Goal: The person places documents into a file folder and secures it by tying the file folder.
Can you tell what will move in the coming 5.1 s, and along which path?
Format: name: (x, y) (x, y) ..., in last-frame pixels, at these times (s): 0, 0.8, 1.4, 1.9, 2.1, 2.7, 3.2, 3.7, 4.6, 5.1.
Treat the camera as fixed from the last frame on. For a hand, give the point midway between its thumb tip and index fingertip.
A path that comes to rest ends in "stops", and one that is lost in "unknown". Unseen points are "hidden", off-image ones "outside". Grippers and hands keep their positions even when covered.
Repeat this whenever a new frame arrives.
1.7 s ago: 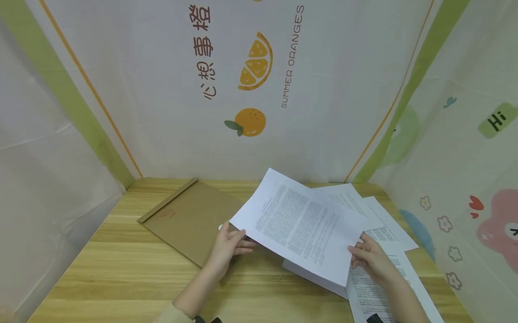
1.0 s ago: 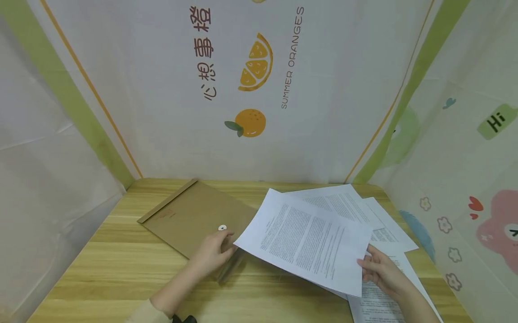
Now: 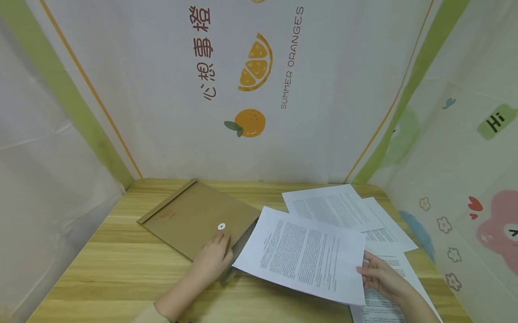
brown paper file folder: (201, 224) (202, 224) (200, 224) (203, 224) (203, 224) (204, 225) (207, 226) (209, 227) stops
printed white sheet: (301, 253) (295, 253) (290, 240) (276, 245) (270, 243) (261, 238) (258, 237) (253, 238) (252, 232) (244, 244)
left hand: (225, 242) (226, 241) (225, 240) (228, 241) (228, 241) (228, 241) (231, 242) (232, 243) (233, 243) (235, 246)
right hand: (352, 262) (342, 260) (339, 252) (317, 250) (308, 246) (287, 235) (272, 232) (260, 231) (246, 230) (246, 233)

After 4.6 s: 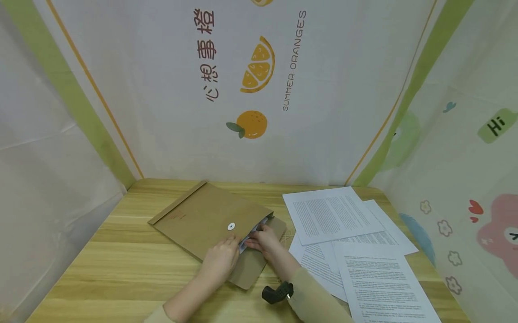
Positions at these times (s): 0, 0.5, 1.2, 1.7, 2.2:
printed white sheet: (253, 233) (245, 245) hidden hidden hidden
left hand: (234, 244) (235, 247) (239, 251) (246, 250) (270, 254)
right hand: (247, 231) (247, 234) (266, 230) (291, 225) (322, 236)

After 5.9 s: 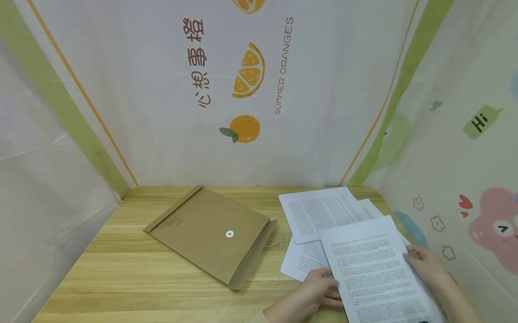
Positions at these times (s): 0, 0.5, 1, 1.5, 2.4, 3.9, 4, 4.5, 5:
printed white sheet: (374, 277) (368, 275) (345, 251) (319, 226) (320, 235) (311, 259) stops
left hand: (338, 280) (330, 275) (307, 252) (294, 238) (277, 234) (236, 247) (236, 245) (236, 239) (236, 239)
right hand: (402, 251) (394, 250) (380, 253) (367, 253) (360, 261) (361, 271) stops

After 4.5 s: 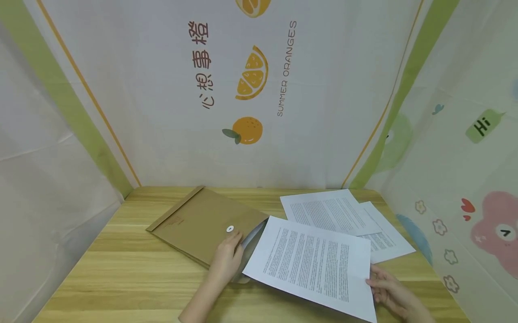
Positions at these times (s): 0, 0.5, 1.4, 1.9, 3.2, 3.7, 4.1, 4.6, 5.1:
printed white sheet: (312, 264) (312, 264) (305, 255) (287, 251) (262, 244) (259, 242) (258, 243) (260, 244) (258, 236)
right hand: (361, 275) (360, 275) (352, 266) (325, 257) (269, 241) (259, 243) (261, 246) (264, 253) (253, 246)

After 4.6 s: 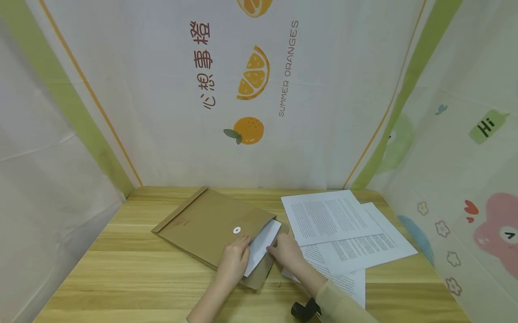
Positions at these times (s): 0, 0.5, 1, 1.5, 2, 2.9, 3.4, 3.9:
left hand: (245, 243) (245, 243) (245, 246) (248, 250) (261, 240) (285, 222) (291, 223) (291, 225)
right hand: (265, 253) (254, 246) (255, 246) (270, 242) (302, 230) (365, 219) (377, 216) (380, 225)

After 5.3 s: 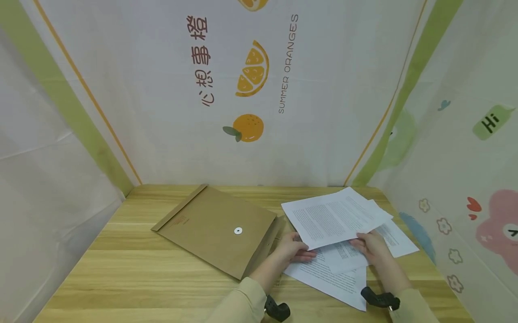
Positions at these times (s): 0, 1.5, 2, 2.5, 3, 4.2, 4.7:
printed white sheet: (335, 217) (335, 236) (326, 240) (318, 225) (308, 213) (310, 216) (320, 231)
left hand: (304, 243) (293, 230) (290, 232) (282, 225) (276, 220) (272, 219) (260, 220)
right hand: (355, 232) (365, 227) (356, 227) (350, 232) (351, 230) (338, 238) unknown

